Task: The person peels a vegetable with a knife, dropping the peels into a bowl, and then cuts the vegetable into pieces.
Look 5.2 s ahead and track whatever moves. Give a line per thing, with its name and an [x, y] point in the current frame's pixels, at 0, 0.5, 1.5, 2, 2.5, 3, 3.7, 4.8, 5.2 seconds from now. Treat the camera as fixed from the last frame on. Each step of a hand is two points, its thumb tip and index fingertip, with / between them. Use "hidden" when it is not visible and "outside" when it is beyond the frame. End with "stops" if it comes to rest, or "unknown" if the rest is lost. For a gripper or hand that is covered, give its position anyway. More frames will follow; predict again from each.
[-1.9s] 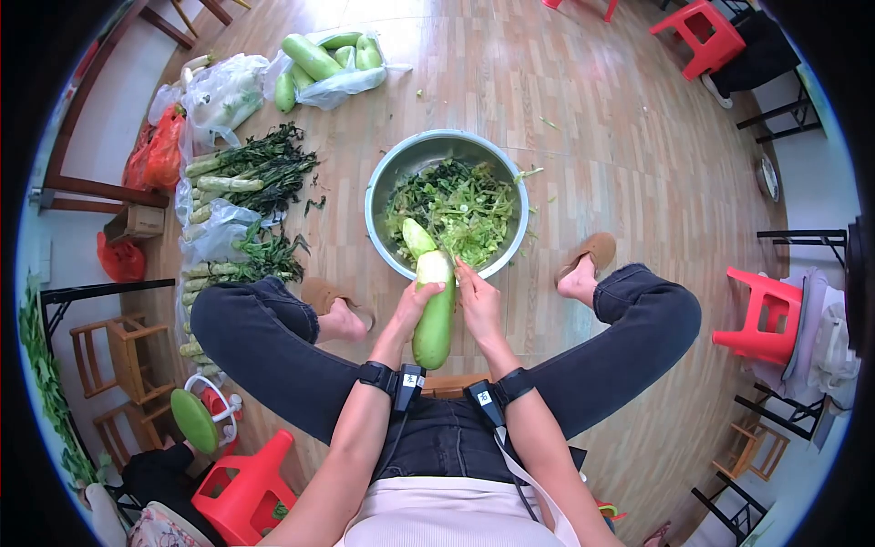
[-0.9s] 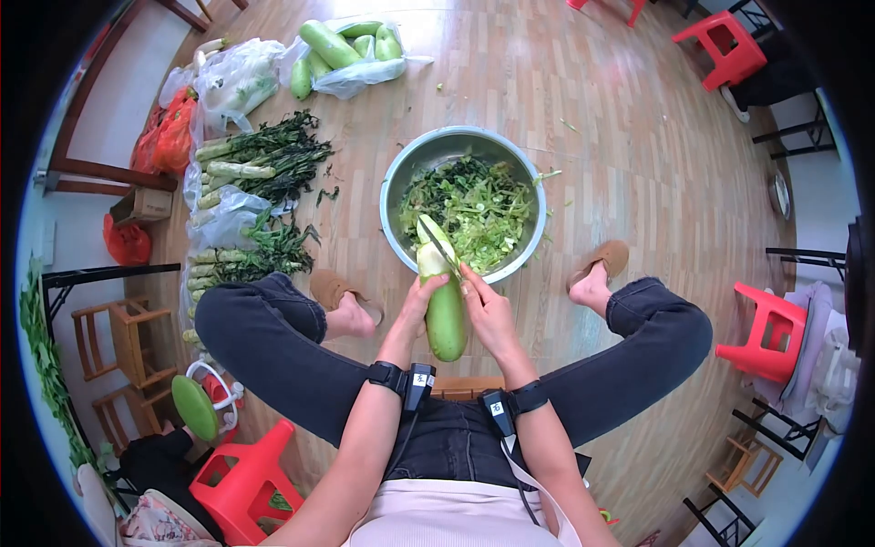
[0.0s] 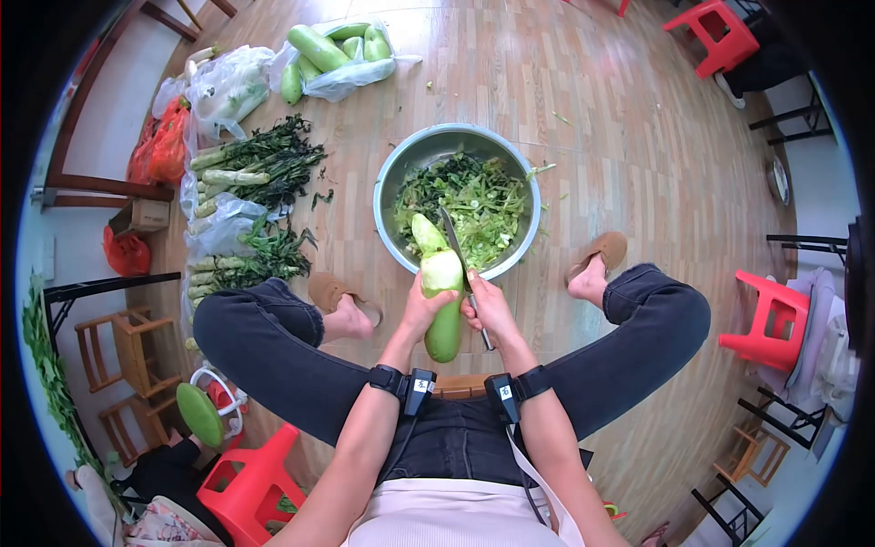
long green gourd: [442, 308] [439, 301] [436, 304] [436, 306] [434, 308] [434, 309] [428, 291] stops
steel kitchen knife: [462, 268] [449, 261] [436, 257] [436, 257] [434, 258] [450, 261] [438, 284] [481, 275] [442, 275]
left hand: [451, 290]/[441, 267] [438, 280]/[444, 272] [440, 282]/[433, 266] [439, 283]/[436, 267] [435, 284]/[438, 269] [438, 290]/[442, 276] [451, 303]/[425, 269] [441, 301]/[415, 269] [443, 304]/[415, 273]
right hand: [472, 272]/[457, 285] [462, 277]/[455, 262] [447, 281]/[450, 265] [449, 276]/[450, 261] [451, 281]/[450, 259] [460, 273]/[451, 264] [453, 306]/[453, 275] [487, 281]/[470, 297] [458, 294]/[457, 272]

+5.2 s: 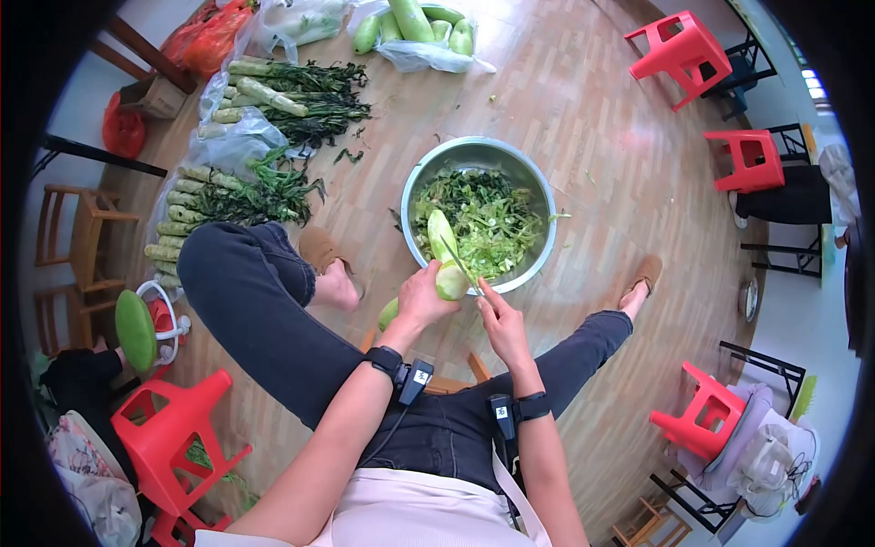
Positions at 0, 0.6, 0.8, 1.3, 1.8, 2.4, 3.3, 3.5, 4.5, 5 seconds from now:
long green gourd: [446, 286] [446, 288] [452, 289] [460, 297] [451, 291] [460, 293] [467, 295] stops
steel kitchen knife: [470, 279] [471, 284] [480, 293] [486, 294] [476, 291] [484, 278] [493, 290] [485, 270] [508, 264] [505, 253]
left hand: [457, 306]/[440, 267] [456, 307]/[441, 270] [460, 310]/[447, 270] [468, 318]/[457, 280] [460, 309]/[445, 273] [468, 315]/[455, 279] [474, 317]/[463, 282] stops
right hand: [481, 302]/[483, 281] [479, 304]/[482, 302] [484, 308]/[485, 307] [489, 308]/[499, 309] [477, 301]/[488, 313] [491, 294]/[484, 313] [494, 302]/[501, 318] [497, 284]/[494, 306] [492, 286]/[500, 281] [491, 270]/[494, 275]

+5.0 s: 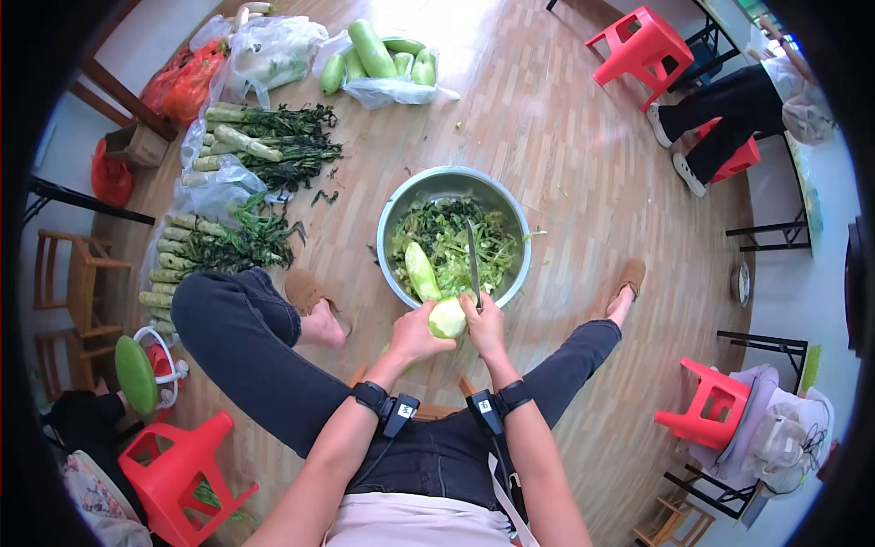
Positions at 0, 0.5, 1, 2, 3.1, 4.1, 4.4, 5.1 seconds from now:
long green gourd: [444, 321] [444, 320] [447, 324] [425, 311] [454, 330] [428, 298] [415, 297] [405, 304]
steel kitchen knife: [476, 279] [477, 278] [486, 282] [475, 328] [507, 298] [491, 296] [448, 336] [425, 338]
left hand: [453, 343]/[439, 308] [449, 343]/[434, 310] [452, 346]/[439, 311] [441, 316]/[423, 285] [438, 306]/[469, 329] [416, 286]/[440, 287] [406, 273]/[429, 280] [397, 282]/[411, 286]
right hand: [463, 297]/[468, 301] [461, 294]/[462, 300] [469, 295]/[467, 308] [470, 330]/[458, 337] [495, 310]/[486, 299] [484, 319]/[483, 300] [466, 353]/[469, 324] [435, 357]/[444, 326]

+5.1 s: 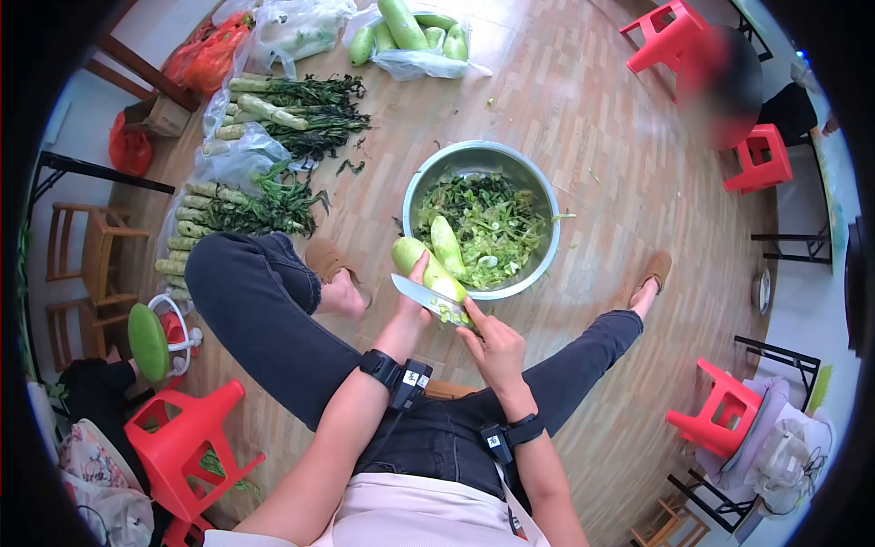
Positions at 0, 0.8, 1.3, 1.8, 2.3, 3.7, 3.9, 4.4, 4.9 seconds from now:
steel kitchen knife: [448, 312] [450, 305] [454, 311] [455, 307] [467, 309] [451, 290] [455, 289] [477, 297] [456, 301]
left hand: [422, 253]/[436, 259] [421, 267]/[434, 272] [420, 268]/[435, 273] [424, 268]/[432, 271] [430, 265]/[440, 269] [418, 263]/[426, 268] [416, 262]/[420, 271] [420, 261]/[428, 265] [425, 263]/[445, 270]
right hand: [458, 332]/[469, 300] [460, 328]/[470, 303] [461, 331]/[470, 300] [459, 327]/[469, 299] [474, 336]/[484, 304] [462, 315]/[463, 295] [461, 311]/[464, 293] [490, 312]/[490, 293] [464, 324]/[470, 295]

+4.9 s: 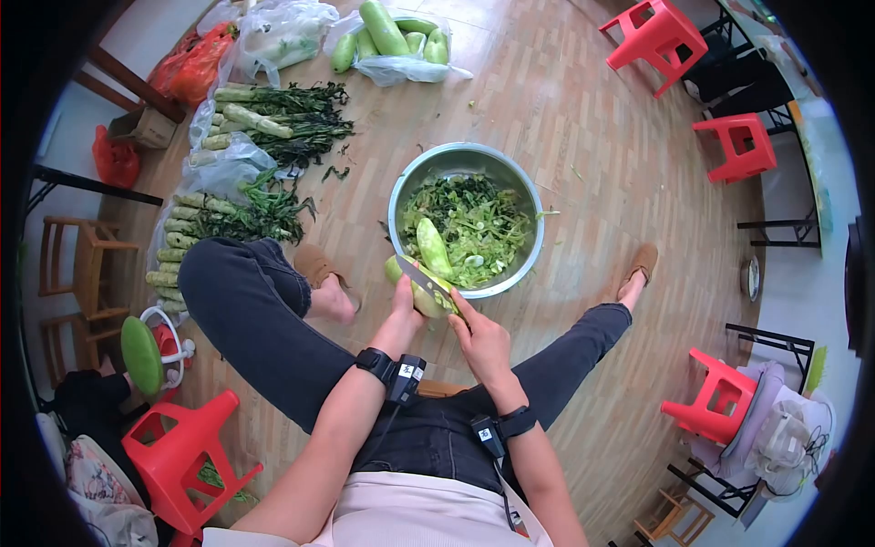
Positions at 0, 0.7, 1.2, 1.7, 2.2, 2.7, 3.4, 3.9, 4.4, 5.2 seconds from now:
steel kitchen knife: [443, 298] [467, 287] [444, 305] [450, 286] [444, 302] [442, 310] [453, 297] [445, 312] [448, 311] [442, 303]
right hand: [451, 321]/[456, 292] [475, 300]/[463, 297] [456, 325]/[461, 296] [461, 303]/[459, 293] [461, 324]/[463, 296] [458, 331]/[457, 303] [463, 317]/[463, 301] [460, 333]/[459, 307] [466, 329]/[464, 304] [456, 321]/[452, 302]

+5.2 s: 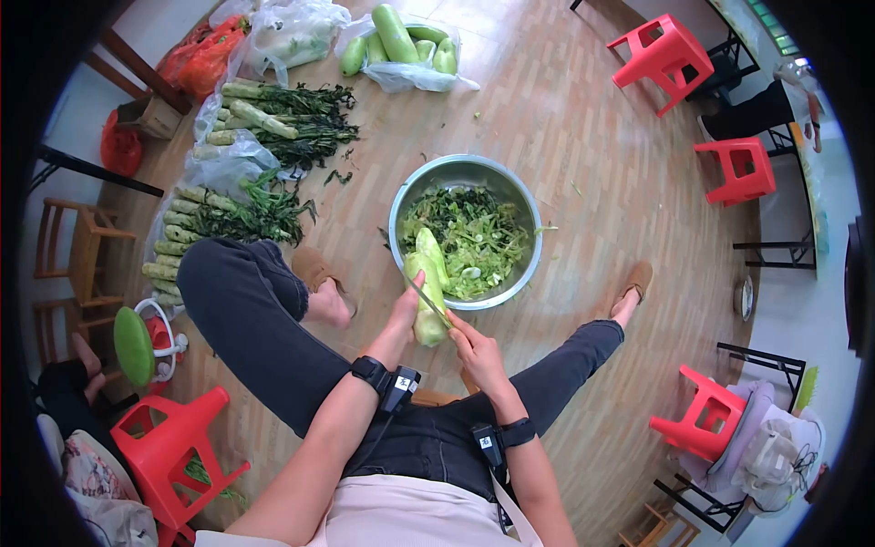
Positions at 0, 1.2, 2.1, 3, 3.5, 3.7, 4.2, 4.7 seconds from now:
steel kitchen knife: [440, 315] [449, 321] [438, 307] [450, 309] [457, 307] [446, 317] stops
right hand: [453, 333]/[450, 313] [462, 348]/[469, 321] [452, 330]/[453, 311] [464, 330]/[463, 309] [458, 334]/[463, 309] stops

